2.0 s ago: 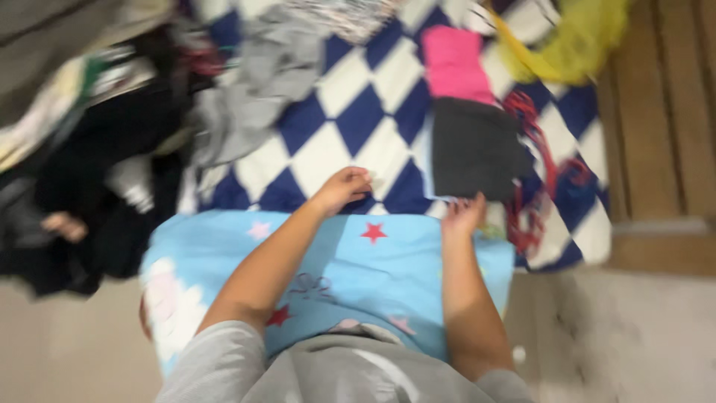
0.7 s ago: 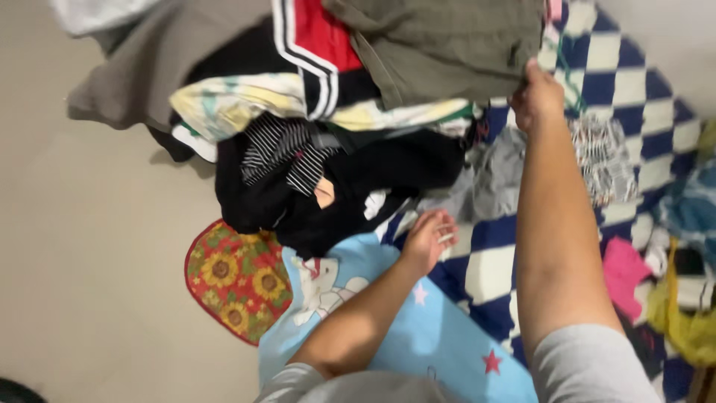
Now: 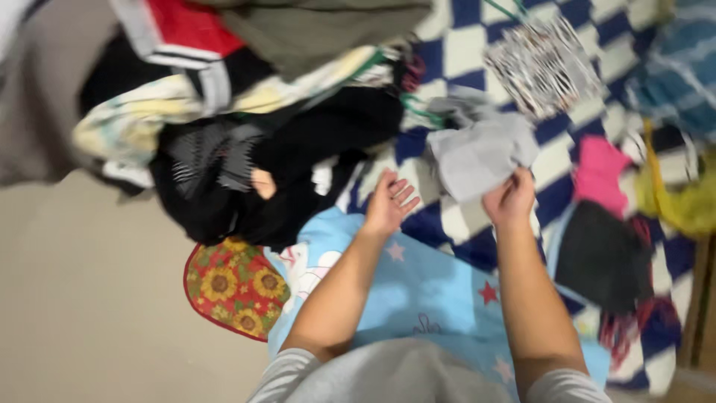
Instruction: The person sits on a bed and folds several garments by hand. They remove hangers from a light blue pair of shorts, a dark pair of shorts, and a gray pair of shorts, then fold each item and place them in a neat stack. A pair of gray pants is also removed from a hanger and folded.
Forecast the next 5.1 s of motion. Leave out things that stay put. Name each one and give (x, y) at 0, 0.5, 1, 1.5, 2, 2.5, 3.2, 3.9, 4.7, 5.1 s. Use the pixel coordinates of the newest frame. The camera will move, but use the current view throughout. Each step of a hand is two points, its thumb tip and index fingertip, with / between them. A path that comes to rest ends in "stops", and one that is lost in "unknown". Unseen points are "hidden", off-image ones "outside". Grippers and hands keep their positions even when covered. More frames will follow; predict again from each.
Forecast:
light gray shorts: (481, 148) (440, 231) (446, 205) (471, 177) (463, 215) (497, 254) (486, 235) (452, 227) (464, 210) (486, 247)
green plastic hanger: (421, 110) (415, 190) (480, 227) (525, 245) (592, 234) (615, 251) (585, 355) (708, 335) (715, 338) (715, 338)
left hand: (387, 175)/(397, 175) (423, 202)/(415, 186) (429, 183)/(409, 161) (455, 101)/(442, 91) (463, 183)/(456, 180) (502, 241)/(512, 233) (463, 221)/(466, 209) (411, 210)/(426, 194) (460, 194)/(464, 176) (449, 231)/(469, 230)
right hand: (500, 166)/(494, 151) (528, 236)/(534, 219) (496, 234)/(482, 230) (506, 271)/(493, 270) (559, 271)/(538, 276) (619, 271)/(592, 267) (512, 342)/(490, 339) (618, 331)/(624, 324) (463, 210)/(462, 198) (558, 255)/(520, 219)

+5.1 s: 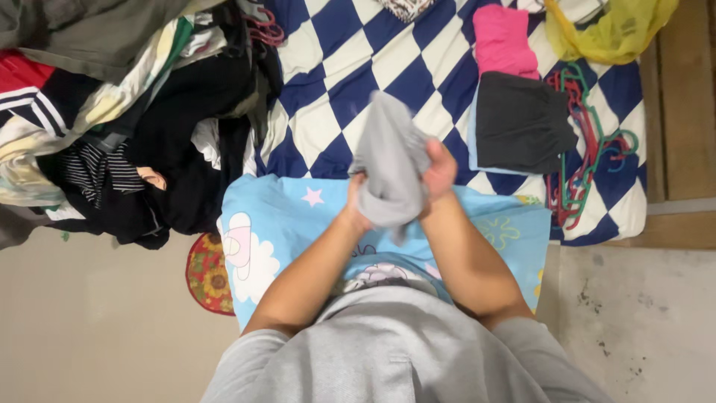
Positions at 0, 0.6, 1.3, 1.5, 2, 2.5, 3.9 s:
light gray shorts: (392, 162) (442, 182) (418, 128) (396, 179) (428, 59) (382, 162) (382, 176)
left hand: (372, 165)/(394, 158) (342, 175)/(374, 159) (361, 201)/(359, 178) (353, 199)/(353, 193) (320, 42)/(328, 20) (339, 199)/(338, 193) (342, 209)/(345, 201)
right hand: (430, 138)/(390, 121) (423, 194)/(425, 177) (427, 198)/(427, 189) (423, 210)/(429, 205) (546, 86)/(543, 77) (421, 213)/(419, 211) (428, 225)/(421, 208)

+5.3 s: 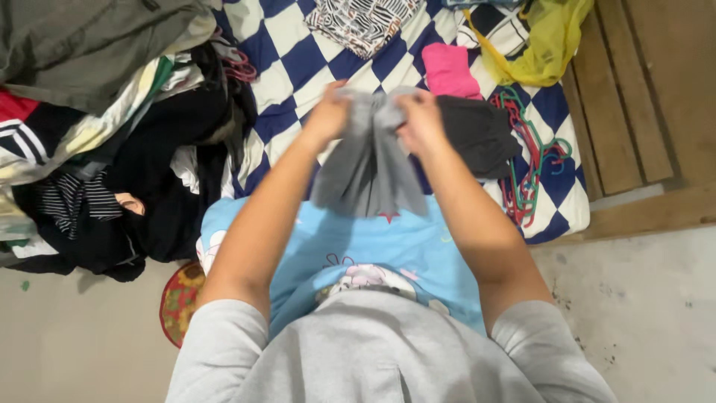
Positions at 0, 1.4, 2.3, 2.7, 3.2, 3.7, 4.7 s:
light gray shorts: (369, 151) (361, 82) (351, 153) (359, 160) (354, 165) (343, 163) (337, 163)
left hand: (350, 92)/(347, 76) (320, 101)/(321, 84) (312, 192)/(319, 185) (367, 129)/(379, 128) (365, 124)/(363, 125) (338, 144)/(338, 139) (336, 159)/(341, 133)
right hand: (402, 93)/(407, 83) (393, 84)/(389, 59) (387, 224)/(378, 210) (375, 207)/(365, 204) (375, 210)/(366, 209) (377, 219)/(367, 207) (374, 214)/(359, 201)

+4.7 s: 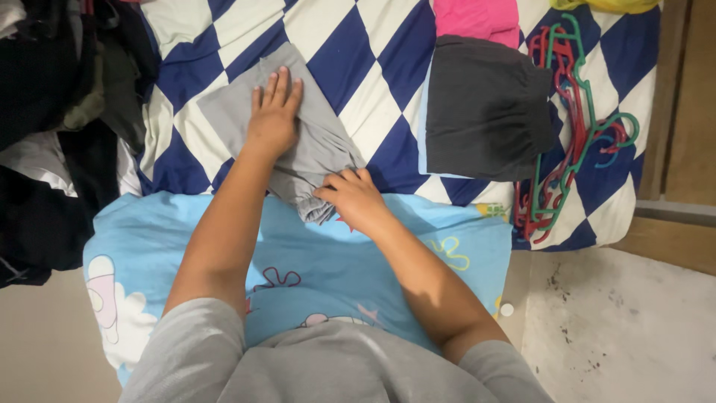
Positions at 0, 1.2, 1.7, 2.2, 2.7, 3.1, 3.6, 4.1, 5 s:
light gray shorts: (291, 134) (257, 115) (271, 108) (273, 120) (361, 166) (562, 91) (511, 93) (466, 103) (466, 103)
left hand: (294, 120)/(300, 82) (291, 141)/(273, 133) (281, 146)/(254, 137) (279, 126)/(274, 136) (287, 144)/(279, 114) (272, 131)/(284, 121) (280, 134)/(289, 128) (222, 113)/(231, 101) (29, 109)/(24, 88)
right hand: (336, 211)/(316, 195) (286, 70)/(253, 57) (335, 77)/(352, 60) (315, 102)/(323, 97) (414, 177)/(404, 161) (551, 126)/(550, 103) (511, 142)/(520, 134) (290, 105)/(287, 95) outside

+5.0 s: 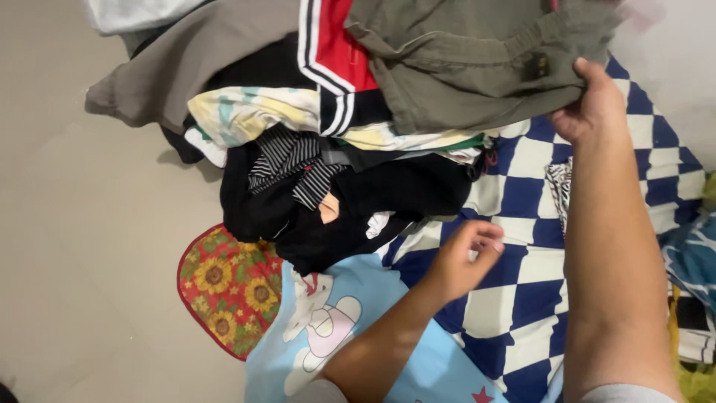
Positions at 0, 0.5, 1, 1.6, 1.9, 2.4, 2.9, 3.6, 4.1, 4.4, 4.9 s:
olive green shorts: (481, 62) (713, 230) (521, 288) (525, 302) (548, 320) (543, 304) (534, 311) (485, 273) (479, 283) (480, 277) (485, 292)
pink plastic hanger: hidden outside (529, 327) (527, 321) (539, 324) (573, 328) (582, 393) (506, 363) outside (534, 396) (518, 386)
left hand: (498, 246)/(496, 231) (470, 230)/(470, 224) (504, 321)/(529, 271) (482, 269)/(484, 238) (478, 271)/(477, 244) (488, 314)/(491, 277) (513, 338)/(542, 288) (468, 318)/(466, 281) (507, 337)/(506, 283) (499, 283)/(491, 265) (497, 262)/(508, 250)
right hand: (582, 61)/(561, 55) outside outside/(529, 401) outside outside (522, 332)/(518, 327) (519, 329)/(519, 315) (505, 397)/(495, 400) outside outside outside

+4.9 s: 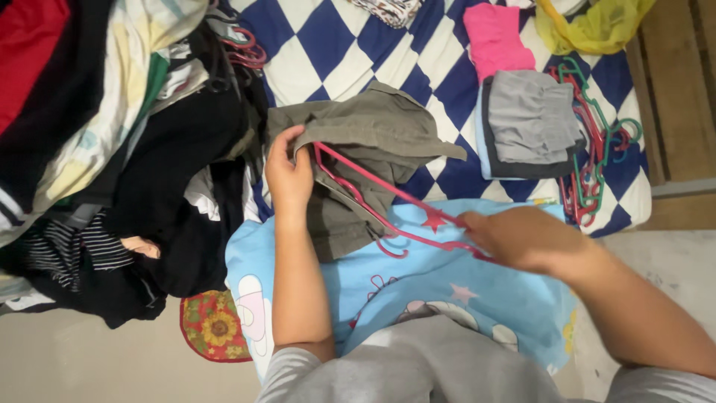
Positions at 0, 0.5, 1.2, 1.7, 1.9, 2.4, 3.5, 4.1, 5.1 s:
olive green shorts: (352, 157) (345, 159) (342, 146) (342, 145) (343, 145) (355, 141) (335, 151) (322, 155) (326, 152)
pink plastic hanger: (397, 213) (394, 196) (383, 93) (364, 105) (363, 116) (301, 154) (384, 101) (565, 124) (554, 132)
left hand: (299, 144)/(293, 127) (275, 148)/(265, 134) (321, 171)/(320, 157) (339, 159)/(329, 152) (332, 162)/(324, 153) (327, 170)/(334, 152) (356, 165)/(352, 150) (358, 208)/(332, 170) (365, 214)/(334, 179)
right hand: (478, 237)/(468, 223) (474, 198)/(464, 191) (493, 121)/(485, 104) (405, 149)/(397, 142) (386, 171)/(377, 164) (361, 196)/(351, 197) (447, 186)/(436, 187) (563, 170)/(564, 180) (366, 179)/(356, 163)

